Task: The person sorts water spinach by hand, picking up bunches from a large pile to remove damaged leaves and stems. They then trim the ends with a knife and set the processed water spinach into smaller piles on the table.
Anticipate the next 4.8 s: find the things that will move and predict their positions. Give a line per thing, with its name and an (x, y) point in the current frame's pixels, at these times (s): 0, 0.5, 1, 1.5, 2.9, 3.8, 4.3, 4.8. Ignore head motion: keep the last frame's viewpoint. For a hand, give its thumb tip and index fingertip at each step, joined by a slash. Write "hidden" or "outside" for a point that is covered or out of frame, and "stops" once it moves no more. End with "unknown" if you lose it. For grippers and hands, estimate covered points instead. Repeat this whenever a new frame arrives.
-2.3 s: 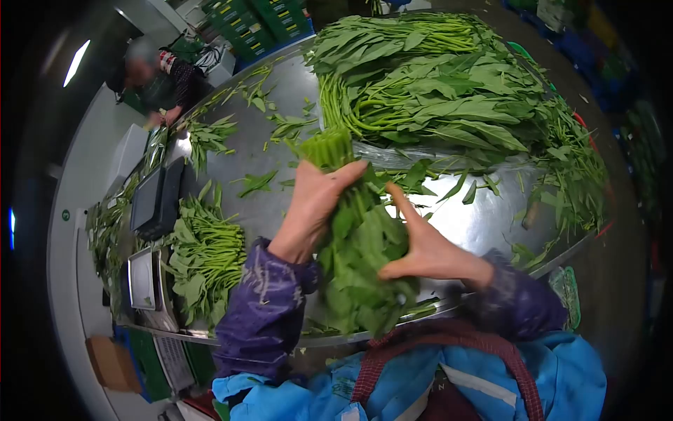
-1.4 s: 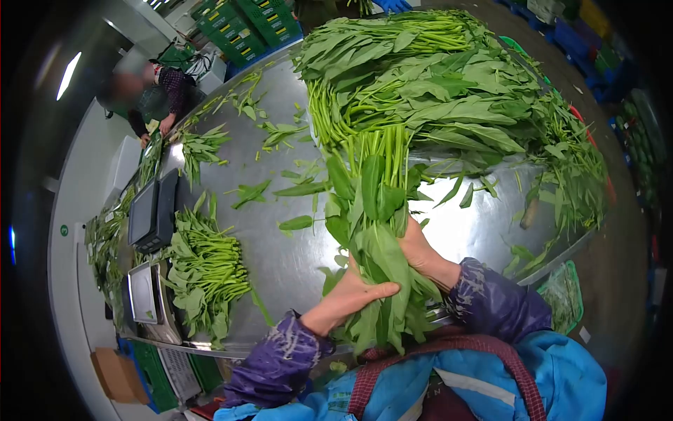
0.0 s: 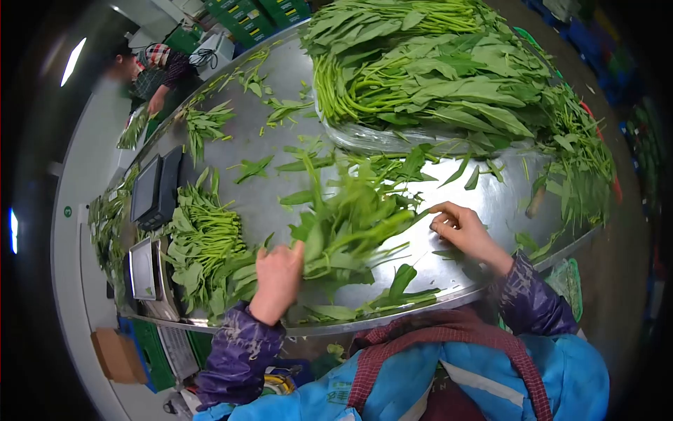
bunch of water spinach: (331, 237) (330, 247) (338, 266) (342, 246) (362, 250) (351, 256) (356, 257) (340, 240)
left hand: (288, 265)/(294, 247) (302, 259)/(307, 250) (316, 264)/(332, 243) (303, 269)/(320, 221) (332, 281)/(308, 232) (322, 278)/(309, 232) (329, 284)/(313, 234) (311, 285)/(287, 229)
right hand: (436, 226)/(432, 212) (374, 241)/(364, 222) (373, 223)/(347, 210) (397, 228)/(401, 215) (430, 180)/(425, 187) (385, 233)/(389, 221) (428, 182)/(421, 178) (435, 195)/(435, 184)

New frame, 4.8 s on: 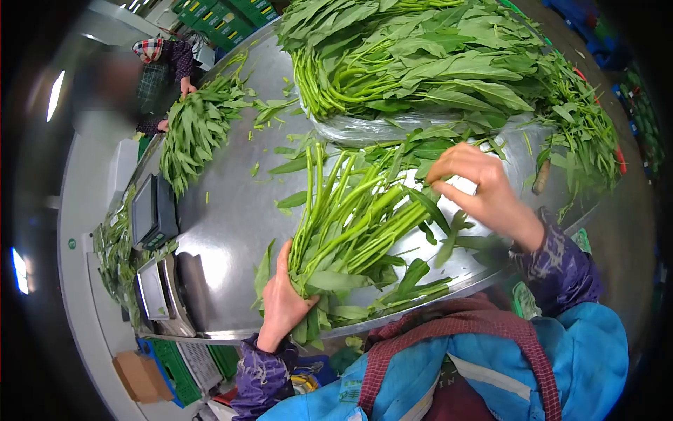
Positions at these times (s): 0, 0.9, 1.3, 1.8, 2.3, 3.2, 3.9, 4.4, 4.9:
bunch of water spinach: (342, 242) (342, 239) (350, 241) (354, 244) (348, 259) (331, 273) (349, 283) (375, 284) (312, 281)
left hand: (318, 292)/(285, 239) (328, 292)/(291, 240) (332, 295)/(296, 242) (334, 295)/(305, 240) (330, 308)/(308, 255) (323, 313)/(330, 288) (350, 322)/(351, 278) (359, 339)/(364, 301) (307, 332)/(326, 305)
right hand: (436, 188)/(435, 175) (462, 135)/(456, 126) (437, 146)/(438, 158) (419, 169)/(420, 161) (455, 125)/(456, 134) (382, 222)/(376, 197) (370, 262)/(370, 250) (471, 124)/(468, 116) (373, 292)/(357, 246)

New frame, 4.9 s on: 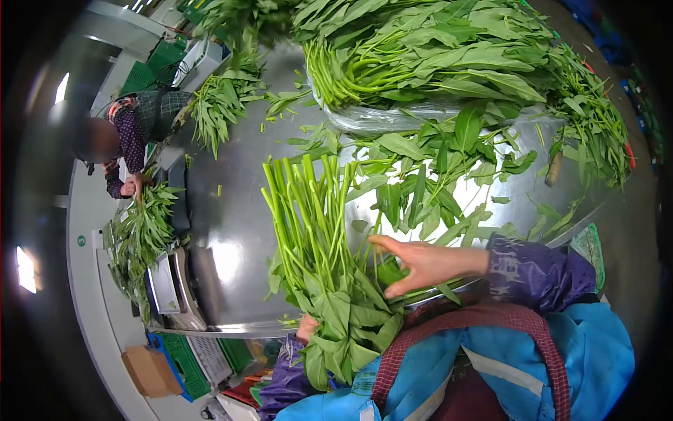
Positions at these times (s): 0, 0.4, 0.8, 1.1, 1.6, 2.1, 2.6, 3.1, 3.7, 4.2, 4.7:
bunch of water spinach: (328, 272) (362, 284) (377, 290) (371, 292) (371, 291) (382, 290) (374, 324) (375, 240) (312, 199) (340, 222) (228, 185)
left hand: (322, 324)/(342, 297) (347, 341)/(359, 312) (351, 343)/(364, 314) (346, 343)/(363, 313) (348, 342)/(363, 313) (341, 339)/(362, 312) (340, 344)/(371, 315) (308, 264)/(302, 228) (357, 276)/(357, 251) (360, 271)/(377, 257) (225, 270)/(230, 274)
right hand: (391, 282)/(374, 236) (452, 193)/(427, 178) (444, 209)/(443, 190) (413, 275)/(416, 261) (418, 261)/(428, 252) (455, 170)/(436, 136) (448, 317)/(415, 297) (425, 271)/(412, 273) (392, 260)/(385, 257) (404, 251)/(402, 251) (402, 146)/(390, 124)

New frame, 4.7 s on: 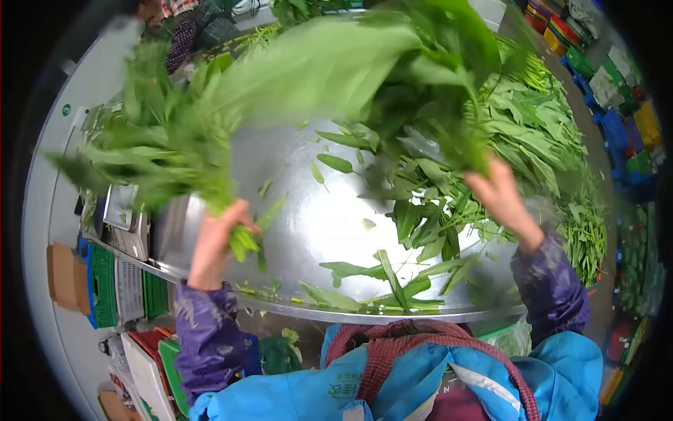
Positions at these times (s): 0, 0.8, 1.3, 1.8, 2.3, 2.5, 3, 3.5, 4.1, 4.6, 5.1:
bunch of water spinach: (305, 116) (338, 224) (335, 221) (286, 199) (294, 215) (298, 222) (307, 186) (378, 208) (387, 218) (382, 221) (294, 191)
left hand: (233, 202)/(235, 210) (365, 277)/(377, 269) (380, 275)/(394, 259) (344, 256)/(343, 248) (294, 246)/(287, 239) (286, 246)/(280, 238) (343, 244)/(337, 233) (379, 286)/(359, 259) (383, 278)/(390, 273) (396, 298)/(401, 281) (331, 260)/(330, 250)
right hand: (472, 174)/(468, 153) (397, 275)/(385, 281) (394, 275)/(387, 302) (406, 290)/(401, 289) (417, 283)/(414, 282) (415, 282)/(413, 282) (391, 282)/(387, 271) (384, 251)/(365, 256) (397, 271)/(389, 276) (394, 282)/(393, 270) (394, 294)/(392, 277)

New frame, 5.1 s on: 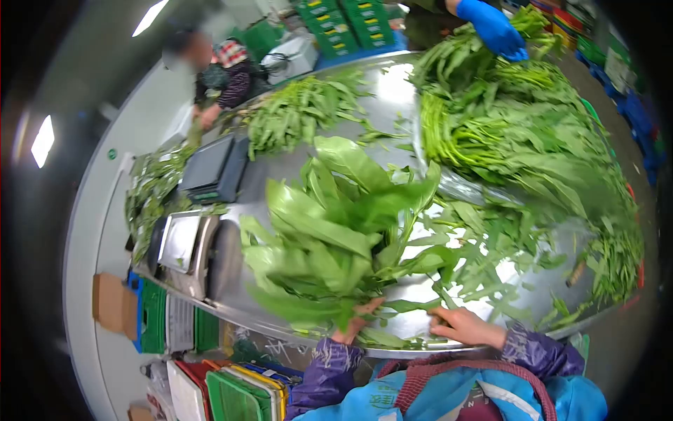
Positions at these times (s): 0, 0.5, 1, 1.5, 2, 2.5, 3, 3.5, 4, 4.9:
bunch of water spinach: (342, 242) (329, 253) (328, 259) (350, 256) (357, 227) (260, 199) (269, 208) stops
bunch of water spinach: hidden hidden hidden hidden hidden (481, 68) (481, 68) (485, 64) (488, 60) (493, 99)
left hand: (377, 302)/(377, 293) (328, 277)/(325, 270) (332, 276)/(327, 267) (317, 265)/(310, 254) (285, 234)/(282, 215) (297, 213)/(296, 207) (300, 232)/(293, 229) unknown
right hand: (432, 330)/(431, 315) (438, 334)/(437, 319) (439, 332)/(437, 318) (439, 329)/(436, 316) (437, 321)/(438, 314) (435, 317)/(434, 316) (523, 101)/(521, 93) unknown

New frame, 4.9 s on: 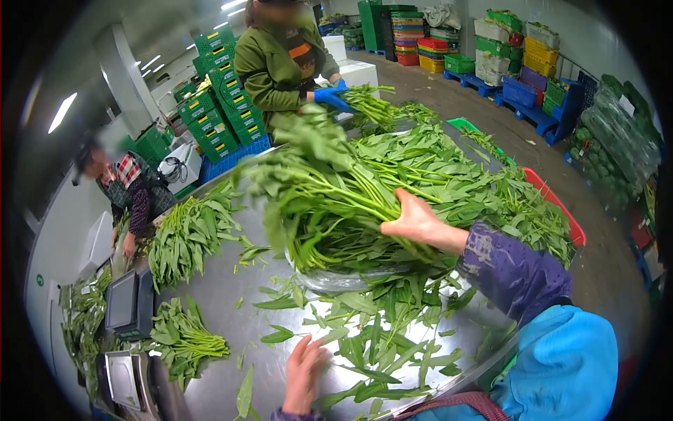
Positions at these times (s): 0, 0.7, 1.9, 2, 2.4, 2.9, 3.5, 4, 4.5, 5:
bunch of water spinach: (342, 189) (321, 269) (334, 357) (333, 358) (336, 363) (323, 355) (348, 376) (363, 375) (321, 383) (335, 349)
wooden-handled knife: (495, 289) (495, 289) (495, 289) (495, 289) (495, 289) (479, 310) (453, 341) (387, 342) (463, 318) (463, 318)
left hand: (316, 350)/(312, 336) (340, 301)/(353, 284) (365, 400)/(355, 383) (361, 399)/(353, 379) (367, 374)/(386, 350) (314, 368)/(302, 345) (367, 369)/(366, 353) (385, 373)/(386, 354) (345, 350)/(339, 337) (350, 309)/(316, 274)
right hand: (386, 226)/(396, 201) (394, 189)/(386, 178) (393, 370)/(385, 374) (388, 379)/(384, 373) (398, 394)/(384, 374) (462, 303)/(468, 292) (454, 350)/(454, 336) (409, 346)/(410, 335) (429, 358)/(433, 317) (353, 370)/(349, 332)

